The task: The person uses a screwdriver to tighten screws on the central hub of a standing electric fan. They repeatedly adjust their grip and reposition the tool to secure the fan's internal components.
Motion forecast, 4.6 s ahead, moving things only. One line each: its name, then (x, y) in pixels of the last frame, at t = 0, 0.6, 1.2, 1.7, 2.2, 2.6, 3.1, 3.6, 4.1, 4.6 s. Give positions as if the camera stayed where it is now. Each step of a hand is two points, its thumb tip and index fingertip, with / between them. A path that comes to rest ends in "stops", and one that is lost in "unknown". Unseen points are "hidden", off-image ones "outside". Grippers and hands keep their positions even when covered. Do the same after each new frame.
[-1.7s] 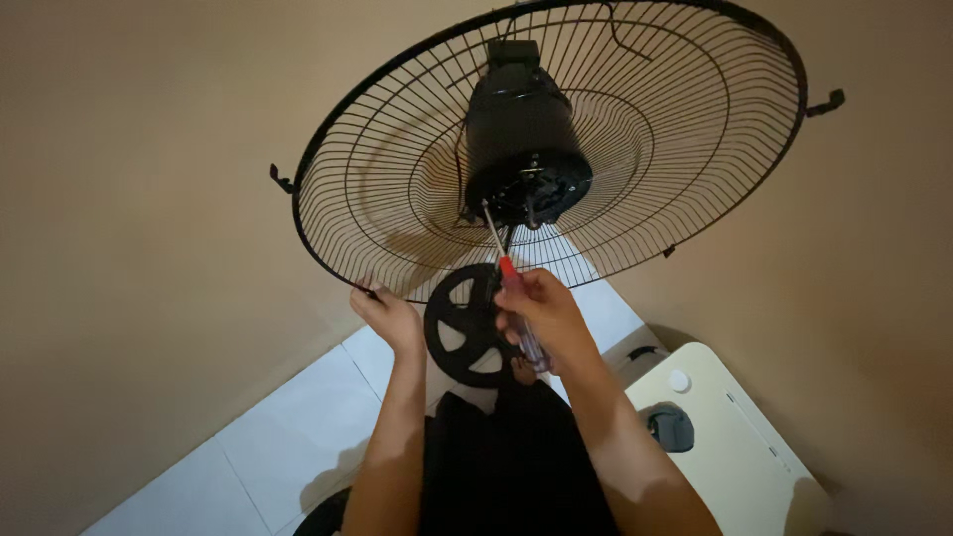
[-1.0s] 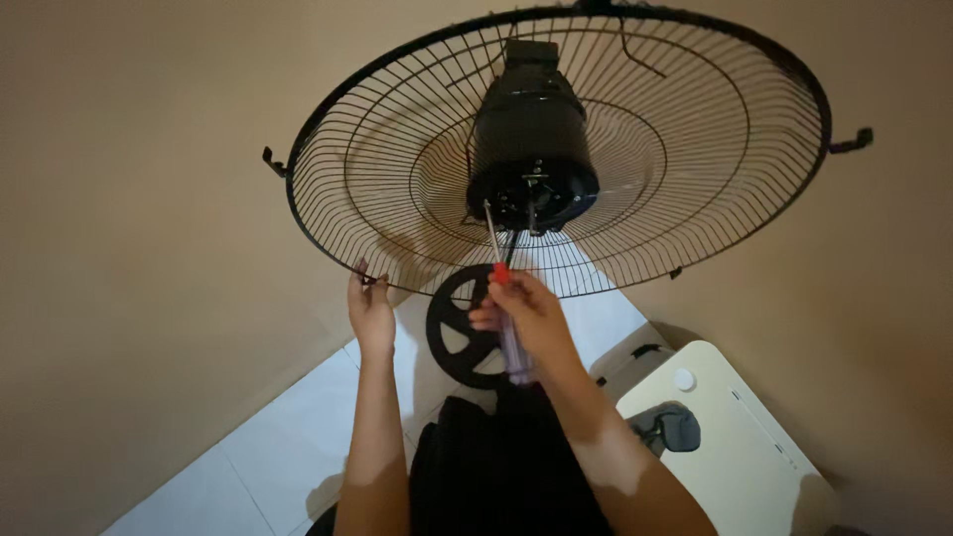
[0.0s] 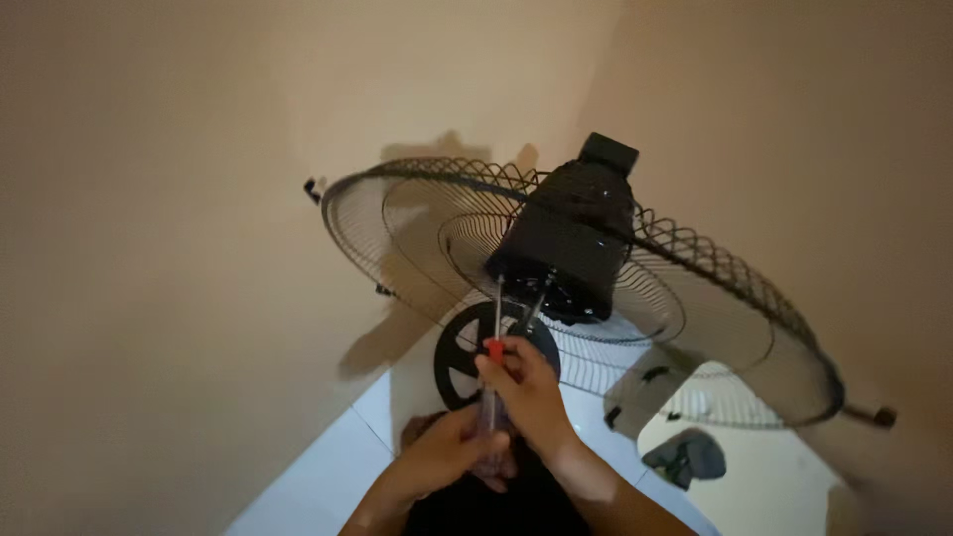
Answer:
screwdriver with purple and red handle: (493, 366) (483, 384) (454, 452) (492, 443) (608, 437) (644, 390) (670, 375) (759, 448) (740, 478) (751, 459)
left hand: (499, 435)/(506, 438) (454, 368)/(475, 378) (466, 332)/(485, 336) (491, 333)/(501, 349) (560, 365)/(570, 386) (592, 347)/(599, 374) (615, 342)/(636, 357) (704, 415)/(725, 425) (704, 444)/(713, 463) (735, 438)/(724, 435)
right hand: (482, 365)/(486, 351) (484, 365)/(474, 348) (457, 404)/(447, 403) (479, 421)/(476, 409) (630, 426)/(629, 390) (626, 389)/(632, 378) (660, 388)/(670, 370) (728, 432)/(740, 432) (721, 455)/(726, 457) (746, 441)/(743, 445)

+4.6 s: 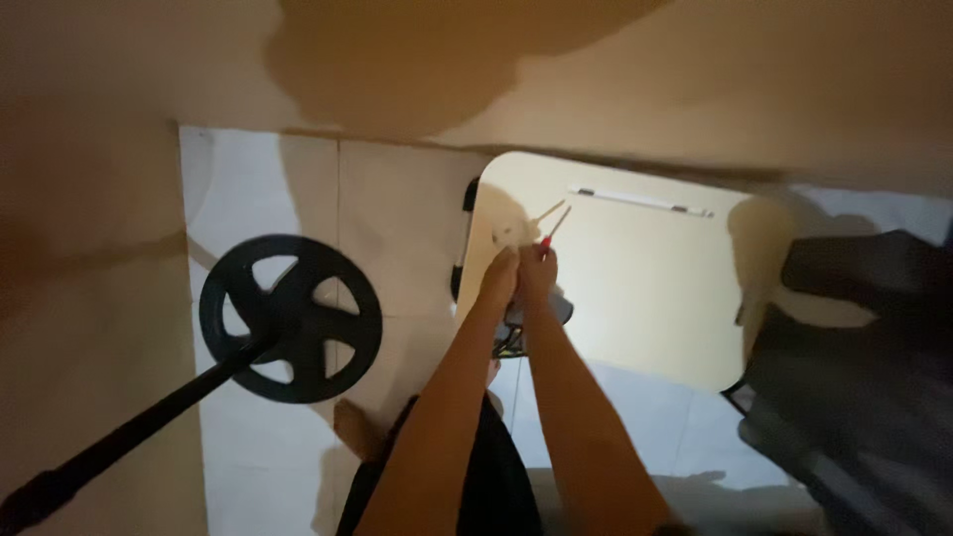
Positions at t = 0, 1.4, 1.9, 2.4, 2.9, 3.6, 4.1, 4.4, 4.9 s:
screwdriver with purple and red handle: (545, 246) outside outside outside outside outside outside outside outside
left hand: (520, 239)/(519, 236) outside outside outside outside outside outside outside outside
right hand: (528, 235)/(533, 236) outside outside outside outside outside outside outside outside

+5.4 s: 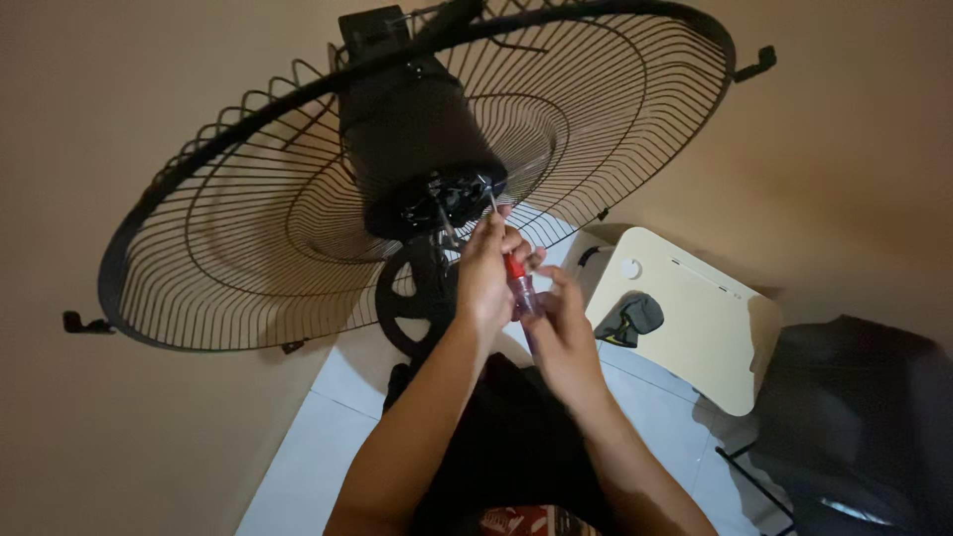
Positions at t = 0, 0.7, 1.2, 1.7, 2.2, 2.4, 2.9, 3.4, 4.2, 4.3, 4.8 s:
screwdriver with purple and red handle: (517, 272) (528, 282) (558, 251) (561, 271) (563, 271) (564, 259) (553, 258) (545, 270) (540, 257) (541, 256) (535, 263)
black standing fan with wire grille: (432, 179) (432, 179) (432, 179) (441, 175) (443, 175) (443, 171) (452, 177) (444, 171) (440, 160) stops
left hand: (493, 220)/(511, 213) (537, 209)/(519, 224) (517, 280)/(532, 268) (454, 279)/(461, 259) (462, 268)/(460, 256) (465, 273)/(463, 255) (467, 275)/(467, 258) (467, 267)/(469, 257) (459, 263)/(462, 259) (458, 262)/(459, 263) (460, 265)/(459, 250)
right hand: (526, 313)/(532, 272) (526, 319)/(552, 303) (579, 293)/(590, 266) (570, 310)/(589, 292) (568, 306)/(580, 272) (570, 296)/(580, 266) (551, 284)/(571, 278) (540, 280)/(533, 264) (533, 261)/(529, 250) (524, 262)/(528, 243) (537, 248)/(503, 246)

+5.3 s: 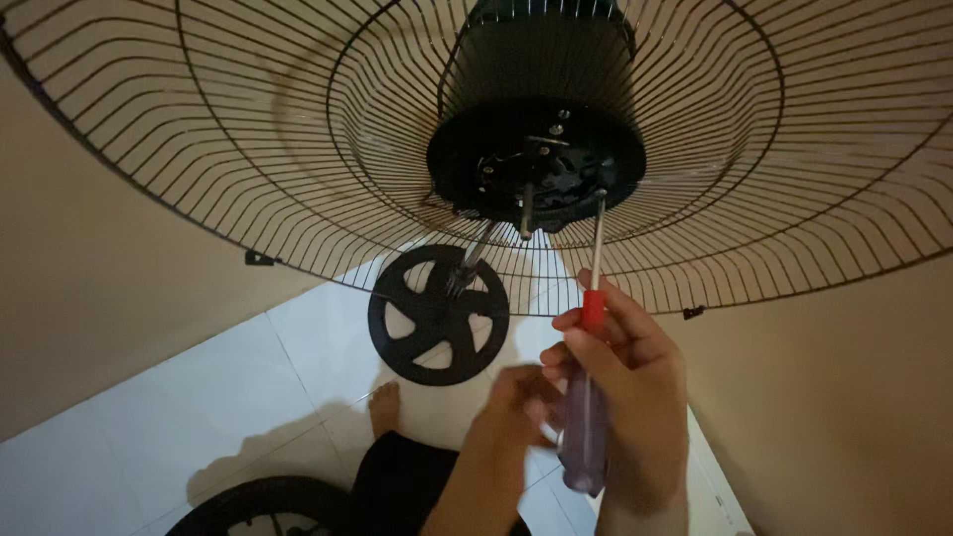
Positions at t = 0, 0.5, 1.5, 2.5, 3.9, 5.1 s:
screwdriver with purple and red handle: (591, 339) (571, 337) (581, 346) (569, 357) (555, 363) (578, 367)
left hand: (543, 407)/(547, 377) (536, 395)/(581, 438) (579, 434)/(576, 432) (548, 390)/(574, 412) (530, 369)/(570, 395) (558, 374)/(593, 387)
right hand: (574, 338)/(585, 282) (591, 361)/(550, 306) (552, 368)/(568, 344) (578, 333)/(556, 305) (609, 243)/(590, 245) (603, 387)/(603, 383)

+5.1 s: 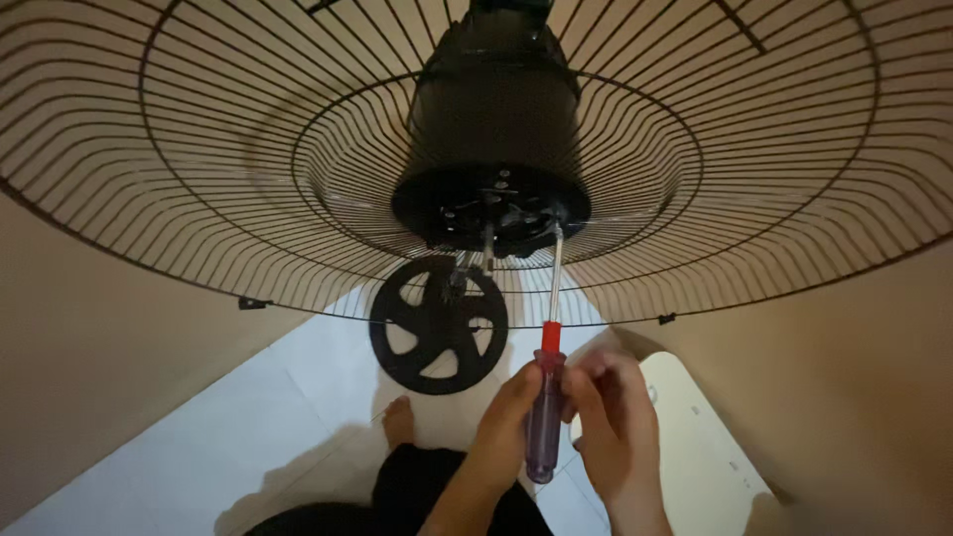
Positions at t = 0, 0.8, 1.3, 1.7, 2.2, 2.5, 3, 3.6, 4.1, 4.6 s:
screwdriver with purple and red handle: (549, 357) (579, 371) (570, 366) (566, 366) (564, 359) (574, 357) (597, 365) (603, 364) (586, 370) (575, 367)
left hand: (528, 368)/(567, 375) (546, 372)/(522, 402) (552, 272)/(577, 272) (552, 268)/(574, 271) (553, 261)/(575, 265) (566, 249)/(584, 258) (555, 249)/(585, 250) (562, 257)/(588, 256) (574, 257)/(588, 265) (550, 249)/(582, 249)
right hand: (574, 376)/(575, 372) (568, 337)/(550, 314) (558, 337)/(538, 315) (556, 338)/(548, 298) (557, 333)/(545, 294) (565, 323)/(547, 287) (580, 451)/(619, 440) (584, 467)/(627, 469) (554, 481)/(581, 497) (621, 411)/(564, 382)

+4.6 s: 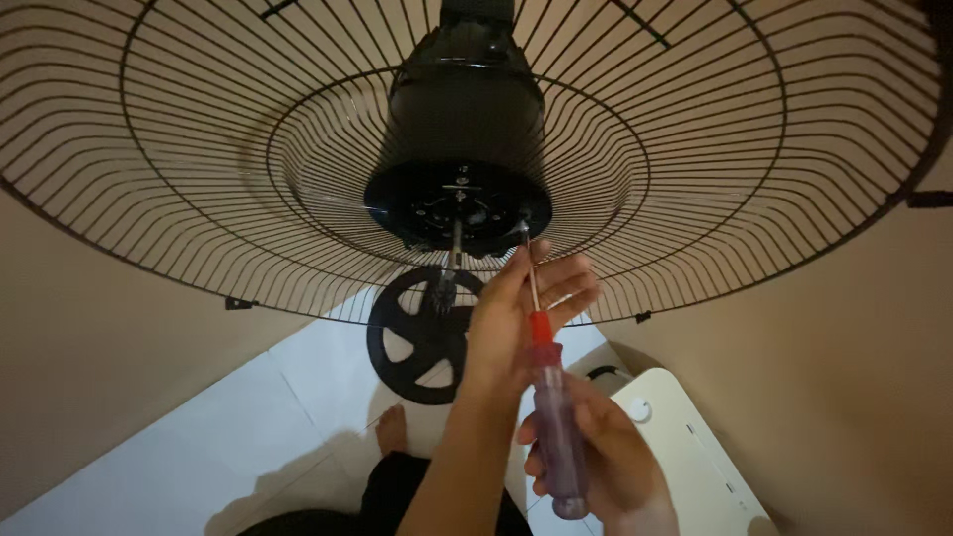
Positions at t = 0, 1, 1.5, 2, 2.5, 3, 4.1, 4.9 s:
screwdriver with purple and red handle: (545, 360) (553, 349) (544, 353) (538, 353) (547, 375) (567, 346) (581, 348) (572, 351)
black standing fan with wire grille: (459, 188) (459, 188) (459, 188) (459, 188) (459, 188) (459, 188) (453, 217) (454, 220)
left hand: (517, 249)/(548, 248) (512, 217)/(530, 223) (505, 224)/(531, 231) (512, 221)/(532, 230) (482, 270)/(507, 274) (439, 348)/(444, 343) (435, 334)/(469, 321) (428, 334)/(449, 321)
right hand: (586, 399)/(539, 377) (562, 310)/(515, 332) (510, 345)/(524, 330) (526, 344)/(521, 311) (519, 375)/(540, 375) (553, 322)/(562, 304) (574, 324)/(594, 300) (561, 328)/(584, 303)

